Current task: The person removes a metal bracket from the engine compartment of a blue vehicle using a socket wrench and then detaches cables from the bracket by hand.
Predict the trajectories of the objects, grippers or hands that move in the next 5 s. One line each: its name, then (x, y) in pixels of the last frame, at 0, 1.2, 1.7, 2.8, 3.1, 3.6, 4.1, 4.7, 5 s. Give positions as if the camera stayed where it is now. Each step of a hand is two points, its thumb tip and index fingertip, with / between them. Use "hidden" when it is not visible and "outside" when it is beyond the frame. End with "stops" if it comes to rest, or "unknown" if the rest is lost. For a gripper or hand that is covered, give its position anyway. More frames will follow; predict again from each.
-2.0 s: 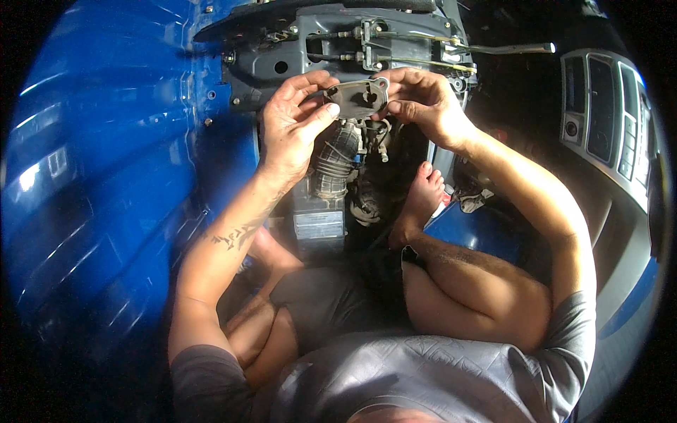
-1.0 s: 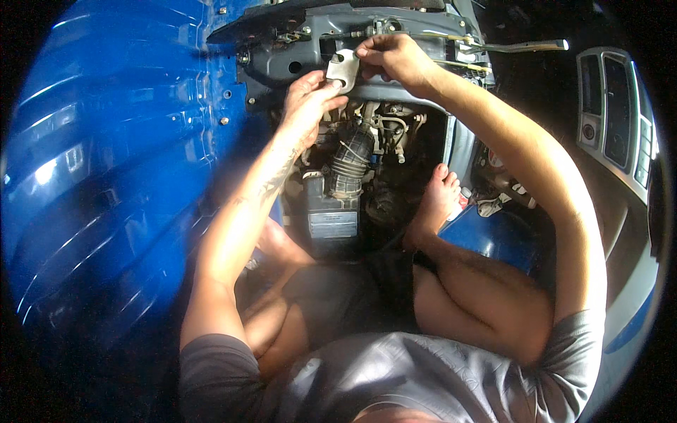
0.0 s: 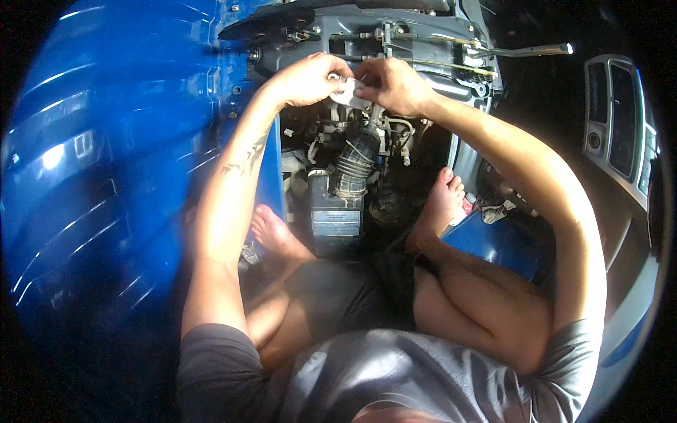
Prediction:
flat notched metal plate: (345, 92) (337, 46) (338, 65) (345, 67) (345, 71) (336, 62) (343, 72) (339, 57) (338, 54)
shiny metal cable clamp bracket: (353, 93) (340, 42) (345, 64) (357, 67) (386, 65) (404, 80) (362, 47) (359, 40) (357, 37)
left hand: (344, 87)/(348, 80) (334, 50)/(330, 47) (337, 69)/(337, 63) (353, 84)/(345, 56) (345, 76)/(347, 60) (343, 75)/(332, 51) (352, 81)/(338, 56) (340, 64)/(332, 52) (343, 56)/(335, 47)
right hand: (359, 93)/(359, 76) (369, 128)/(369, 131) (362, 88)/(367, 83) (359, 97)/(364, 65) (387, 79)/(377, 66) (398, 98)/(392, 77) (365, 56)/(363, 37) (373, 16)/(370, 5) (363, 19)/(364, 13)

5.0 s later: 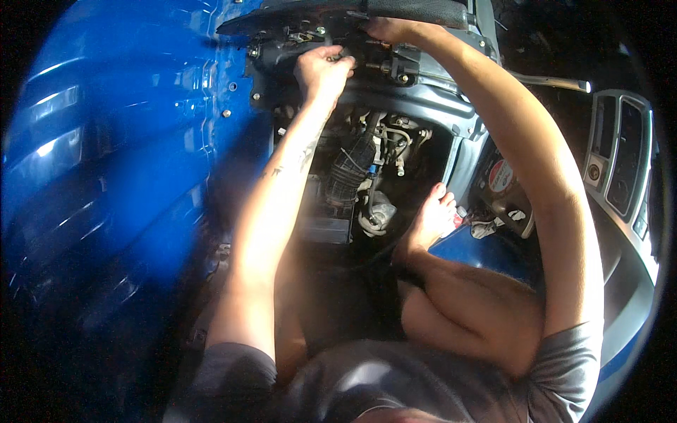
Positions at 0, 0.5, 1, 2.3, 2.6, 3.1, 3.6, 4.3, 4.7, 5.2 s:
flat notched metal plate: (342, 56) (351, 53) (334, 38) (361, 77) (357, 77) (365, 72) (353, 70) (349, 67) (347, 51) (356, 46)
left hand: (347, 59)/(340, 48) (347, 56)/(336, 48) (334, 47)/(327, 36) (369, 78)/(355, 70) (365, 72)/(351, 67) (379, 74)/(349, 67) (358, 70)/(351, 73) (349, 71)/(342, 74) (356, 53)/(332, 46) (355, 46)/(350, 46)
right hand: (371, 21)/(373, 15) (371, 34)/(370, 30) outside/(384, 2) (372, 28)/(352, 7) (372, 36)/outside (372, 35)/(340, 11) outside outside outside/(353, 17) outside/(361, 14)

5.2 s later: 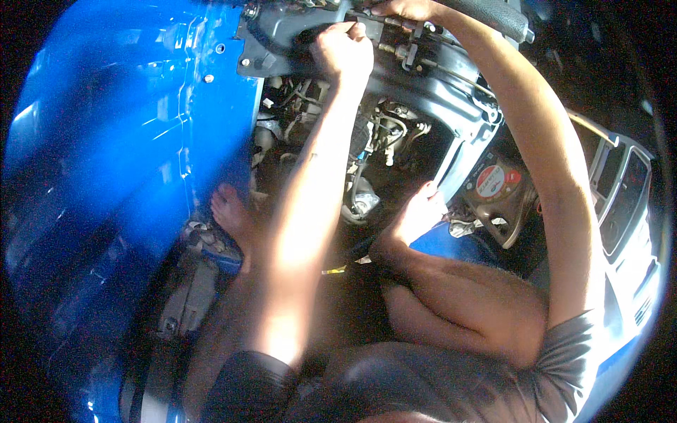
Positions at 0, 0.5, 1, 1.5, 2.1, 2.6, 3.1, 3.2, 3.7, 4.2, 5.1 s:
flat notched metal plate: (362, 26) (354, 26) (341, 24) (341, 37) (353, 21) (367, 19) hidden hidden hidden hidden hidden
shiny metal cable clamp bracket: hidden hidden hidden hidden (375, 3) (380, 1) outside outside (362, 1) hidden hidden
left hand: (360, 26)/(355, 25) (355, 24)/(351, 26) (336, 24)/(327, 26) (345, 54)/(329, 40) (362, 31)/(353, 29) (373, 27)/(359, 18) (358, 32)/(358, 22) (381, 40)/(380, 22) (420, 55)/(385, 16) (418, 56)/(377, 18) (350, 43)/(344, 25)
right hand: outside outside outside outside outside outside (370, 7)/outside (372, 6)/outside (365, 3)/outside outside outside

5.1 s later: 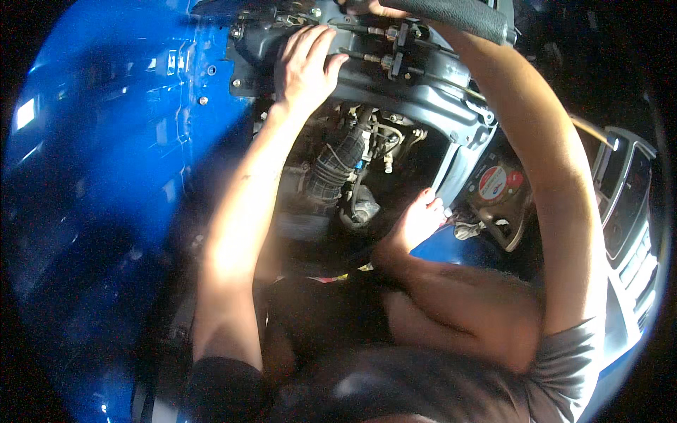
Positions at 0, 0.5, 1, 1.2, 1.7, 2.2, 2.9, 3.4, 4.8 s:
shiny metal cable clamp bracket: hidden hidden hidden hidden (364, 42) (330, 39) (344, 37) (343, 37) (321, 33)
left hand: (343, 54)/(336, 36) (340, 60)/(328, 32) (347, 59)/(339, 22) (350, 61)/(342, 19) (333, 52)/(329, 35) (316, 33)/(315, 22) (338, 27)/(341, 18) (330, 31)/(331, 20) (317, 55)/(319, 17)
right hand: outside (366, 0)/outside outside (388, 3)/outside (359, 66)/(369, 28) (423, 122)/(415, 95) (412, 213)/(412, 209) (413, 212)/(413, 210) (409, 209)/(407, 205)

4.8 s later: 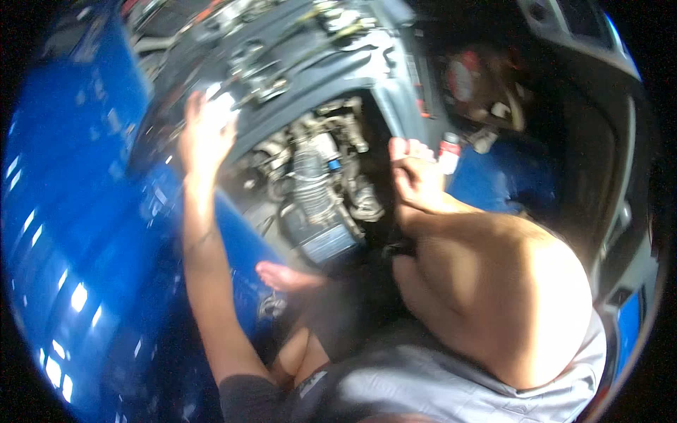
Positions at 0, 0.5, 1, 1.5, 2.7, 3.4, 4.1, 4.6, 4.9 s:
small metal bolt: hidden hidden (631, 184) hidden (244, 112) (240, 111) (245, 108) hidden hidden
left hand: (232, 118)/(209, 93) (220, 121)/(199, 94) (231, 108)/(206, 77) (300, 140)/(305, 135) (275, 140)/(286, 140) (279, 146)/(289, 147) (287, 145)/(298, 144) stops
right hand: (403, 169)/(399, 166) (392, 165)/(389, 156) (626, 199)/(631, 194) (619, 139)/(617, 128) (239, 107)/(235, 102) (240, 108)/(237, 105) (241, 109)/(246, 99) (237, 110)/(256, 98) (239, 114)/(244, 101)

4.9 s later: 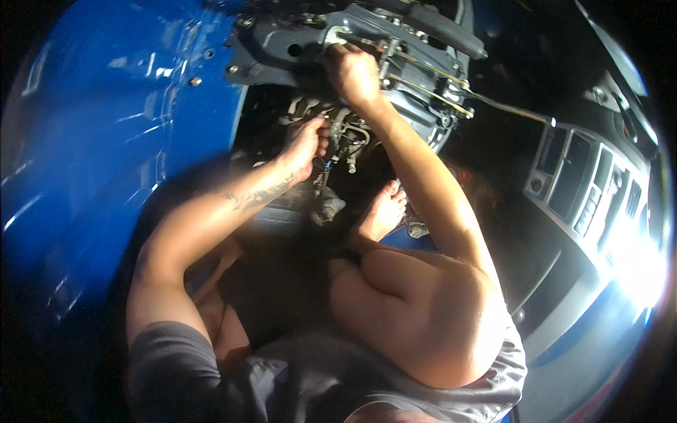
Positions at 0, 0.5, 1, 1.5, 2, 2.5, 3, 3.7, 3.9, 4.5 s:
small metal bolt: hidden hidden hidden (303, 65) (346, 84) (353, 25) hidden hidden hidden hidden
left hand: (322, 115)/(328, 127) (318, 120)/(326, 122) (304, 109)/(307, 108) (288, 66)/(295, 69) (350, 76)/(343, 72) (227, 29)/(219, 32) (229, 34)/(221, 35) (224, 34)/(219, 37) (234, 30)/(227, 32) (254, 33)/(244, 35)
right hand: (320, 60)/(333, 56) (324, 60)/(332, 67) (326, 59)/(329, 57) (323, 63)/(329, 62) (349, 90)/(351, 84) (356, 29)/(358, 24) (355, 28)/(362, 16) (347, 34)/(354, 25) (345, 38)/(355, 37) (335, 20)/(352, 17)

